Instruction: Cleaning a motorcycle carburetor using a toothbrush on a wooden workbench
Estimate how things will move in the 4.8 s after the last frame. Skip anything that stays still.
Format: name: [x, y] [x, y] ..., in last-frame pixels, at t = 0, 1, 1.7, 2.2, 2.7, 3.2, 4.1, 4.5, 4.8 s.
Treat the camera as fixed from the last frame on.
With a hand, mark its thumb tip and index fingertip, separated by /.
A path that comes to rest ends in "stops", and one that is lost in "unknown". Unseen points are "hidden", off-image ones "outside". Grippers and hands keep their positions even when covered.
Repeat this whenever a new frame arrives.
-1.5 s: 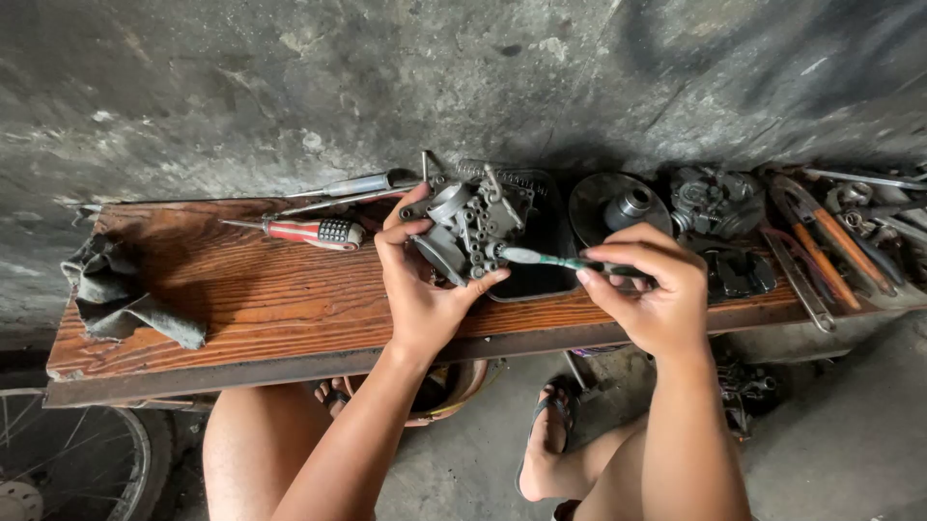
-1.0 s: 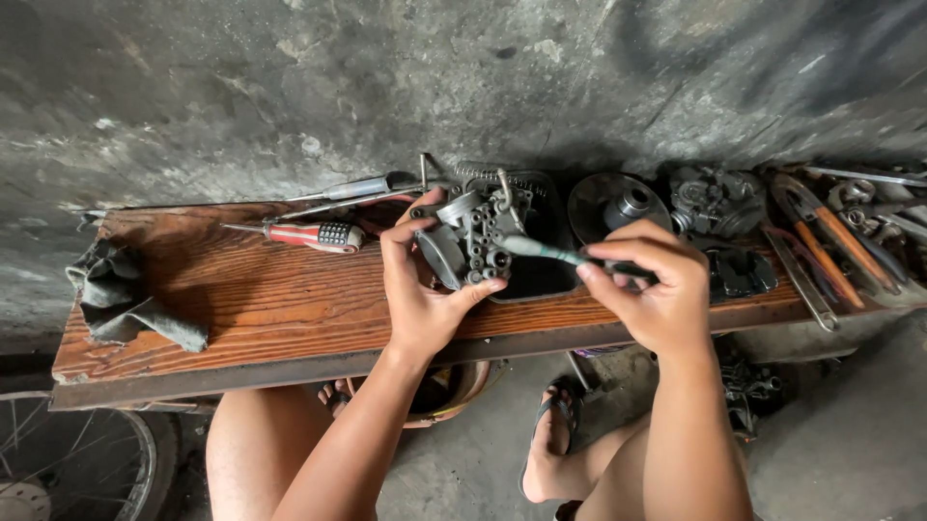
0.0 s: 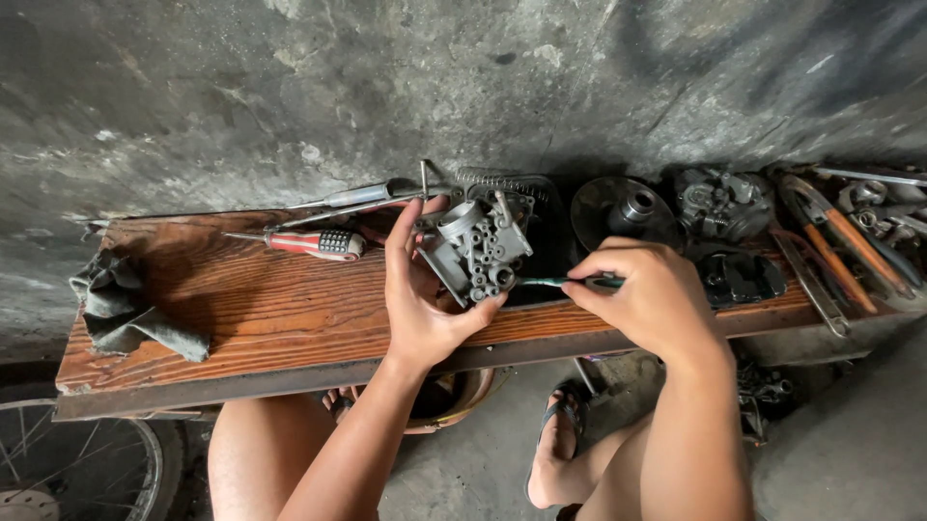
grey metal carburetor: [474, 246] [486, 244] [485, 246] [489, 248] [502, 254] [515, 257] [484, 244] [497, 248] [494, 246]
green and white toothbrush: [568, 282] [563, 268] [580, 262] [594, 243] [589, 249] [590, 270] [596, 269] [583, 287] [616, 270]
left hand: [506, 300]/[411, 199] [521, 294]/[428, 204] [520, 291]/[435, 205] [523, 295]/[449, 217] [525, 300]/[475, 231] [540, 328]/[491, 210] [495, 309]/[439, 208] [517, 313]/[465, 206] [508, 299]/[451, 210]
right hand: [567, 289]/[572, 278] [572, 272]/[578, 259] [587, 265]/[595, 252] [603, 246]/[609, 239] [566, 272]/[594, 199] [522, 297]/[558, 208] [616, 270]/[621, 271] [587, 291]/[589, 289] [633, 277]/[635, 266]

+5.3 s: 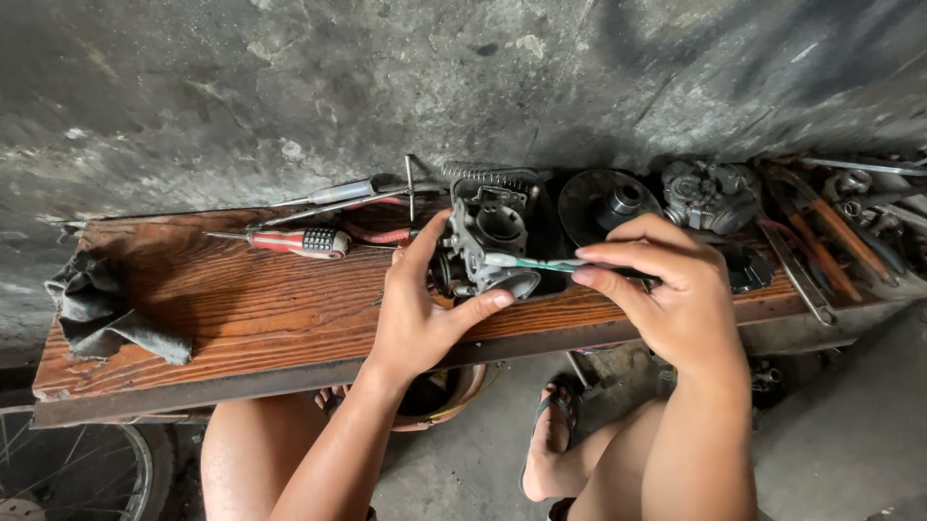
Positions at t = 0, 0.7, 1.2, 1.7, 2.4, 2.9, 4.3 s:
green and white toothbrush: [565, 266] [560, 268] [572, 275] [573, 275] [584, 272] [577, 269] [570, 273]
left hand: [506, 296]/[455, 213] [512, 305]/[451, 212] [515, 313]/[465, 213] [513, 311]/[465, 213] [516, 316]/[468, 215] [512, 312]/[463, 214] [499, 304]/[453, 215]
right hand: [580, 270]/[579, 254] [588, 267]/[579, 248] [594, 275]/[579, 259] [598, 274]/[585, 261] [603, 272]/[592, 254] [592, 270]/[583, 251] [570, 273]/[576, 262]

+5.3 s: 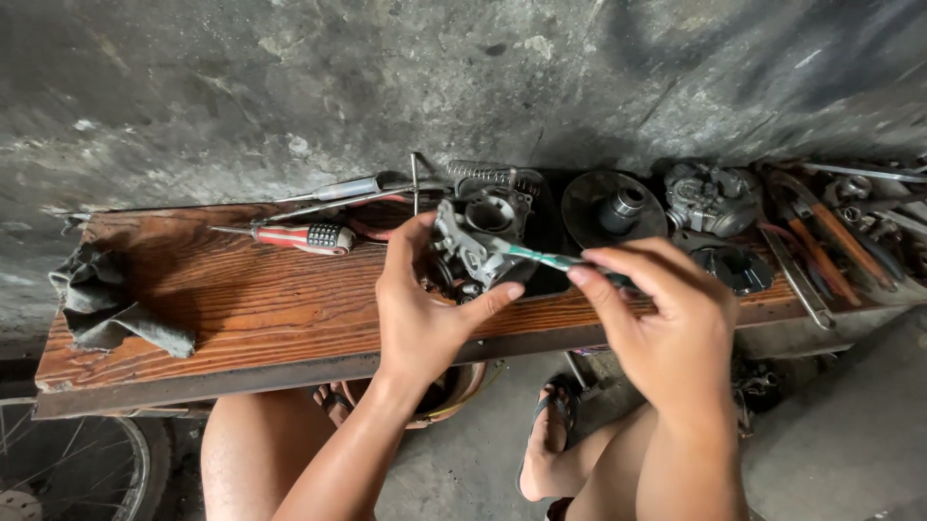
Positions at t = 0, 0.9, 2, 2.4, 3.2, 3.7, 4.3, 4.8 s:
green and white toothbrush: [565, 263] [567, 263] [584, 268] [573, 270] [609, 253] [589, 263] [600, 266] [611, 248]
left hand: [512, 285]/[438, 219] [519, 292]/[439, 217] [501, 290]/[430, 212] [501, 300]/[438, 215] [499, 300]/[457, 224] [487, 300]/[467, 233] [478, 283]/[482, 241] [482, 294]/[471, 235]
right hand: [575, 268]/[587, 254] [583, 274]/[584, 264] [594, 271]/[603, 267] [572, 269]/[585, 262] [617, 257]/[627, 242] [603, 267]/[607, 255] [611, 267]/[615, 263] [623, 250]/[627, 245]

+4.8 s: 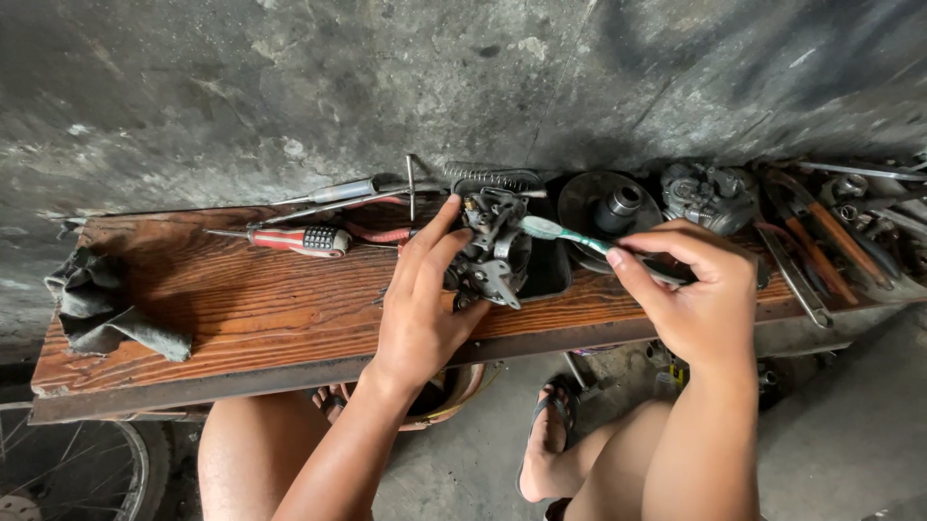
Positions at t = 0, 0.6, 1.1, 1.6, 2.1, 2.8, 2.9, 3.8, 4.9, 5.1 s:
grey metal carburetor: [488, 247] [493, 255] [496, 254] [495, 256] [482, 255] [483, 249] [484, 248] [481, 250] [493, 272] [481, 255]
green and white toothbrush: [605, 249] [593, 238] [582, 251] [581, 255] [591, 253] [587, 263] [593, 256] [581, 257] [587, 248] [614, 222]
left hand: [478, 295]/[465, 237] [513, 309]/[459, 221] [518, 311]/[462, 216] [519, 313]/[465, 216] [507, 305]/[454, 214] [492, 296]/[451, 231] [496, 297]/[451, 230] [509, 292]/[445, 219] [457, 264]/[476, 246] [435, 239]/[465, 233]
right hand: [617, 250]/[622, 245] [607, 241]/[614, 235] [596, 254]/[599, 247] [591, 256]/[595, 251] [602, 254]/[608, 246] [599, 272]/[603, 263] [602, 265]/[610, 256] [595, 264]/[601, 258] [594, 250]/[598, 244] [625, 230]/[633, 218]

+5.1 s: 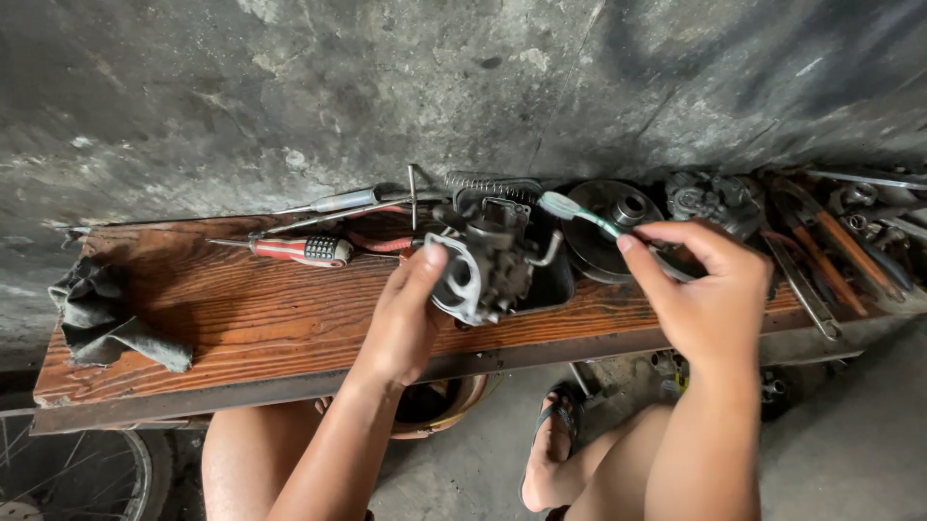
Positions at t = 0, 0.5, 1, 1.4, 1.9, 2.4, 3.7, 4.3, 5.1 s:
grey metal carburetor: [484, 265] [465, 261] [471, 253] [476, 257] [479, 259] [477, 254] [492, 255] [468, 235] [491, 246]
green and white toothbrush: [618, 233] [555, 291] [624, 246] [587, 234] [574, 261] [554, 268] [589, 238] [555, 287] [576, 246]
left hand: [438, 250]/[468, 243] [404, 232]/[451, 237] [417, 243]/[455, 236] [430, 247]/[463, 238] [430, 248]/[467, 237] [420, 239]/[479, 239] [442, 247]/[490, 238] [479, 272]/[420, 202] [496, 275]/[466, 220]
right hand: [629, 242]/[637, 229] [560, 297]/[565, 289] [637, 252]/[643, 241] [603, 239]/[608, 239] [586, 263]/[591, 260] [560, 271]/[566, 264] [597, 244]/[606, 235] [561, 293]/[563, 292] [588, 253]/[589, 240]

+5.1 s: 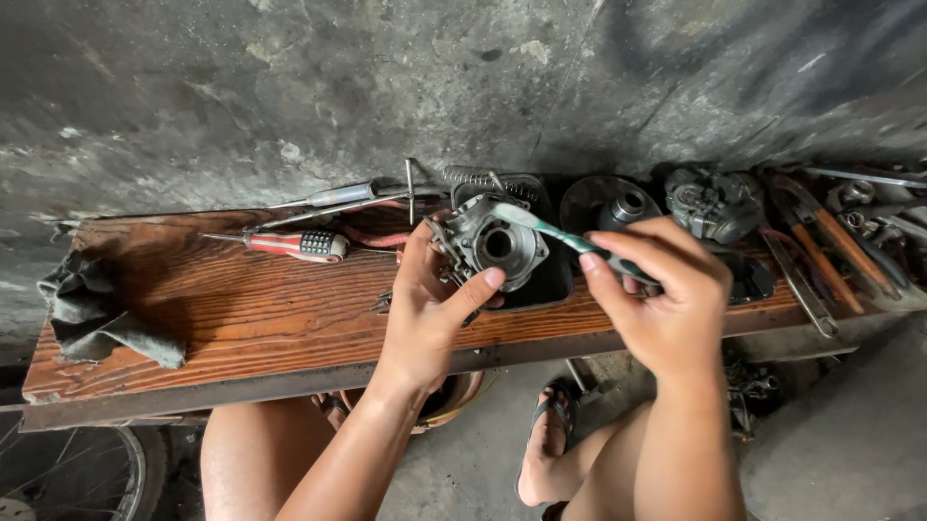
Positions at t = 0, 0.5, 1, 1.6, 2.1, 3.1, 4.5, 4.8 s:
grey metal carburetor: [490, 243] [495, 244] [500, 247] [498, 245] [482, 234] [469, 229] stops
green and white toothbrush: [577, 243] [576, 247] [557, 268] [571, 270] [575, 276] [589, 268] [568, 280] [571, 281]
left hand: [495, 273]/[465, 216] [504, 272]/[476, 215] [507, 279]/[476, 215] [502, 284]/[472, 223] [490, 274]/[458, 215] [482, 264]/[429, 203] [488, 272]/[414, 206] [486, 275]/[424, 201]
right hand: [589, 250]/[589, 238] [588, 254]/[590, 240] [568, 271]/[569, 255] [580, 273]/[581, 261] [583, 280]/[586, 267] [592, 273]/[593, 261] [579, 285]/[565, 278] [577, 292]/[571, 272]

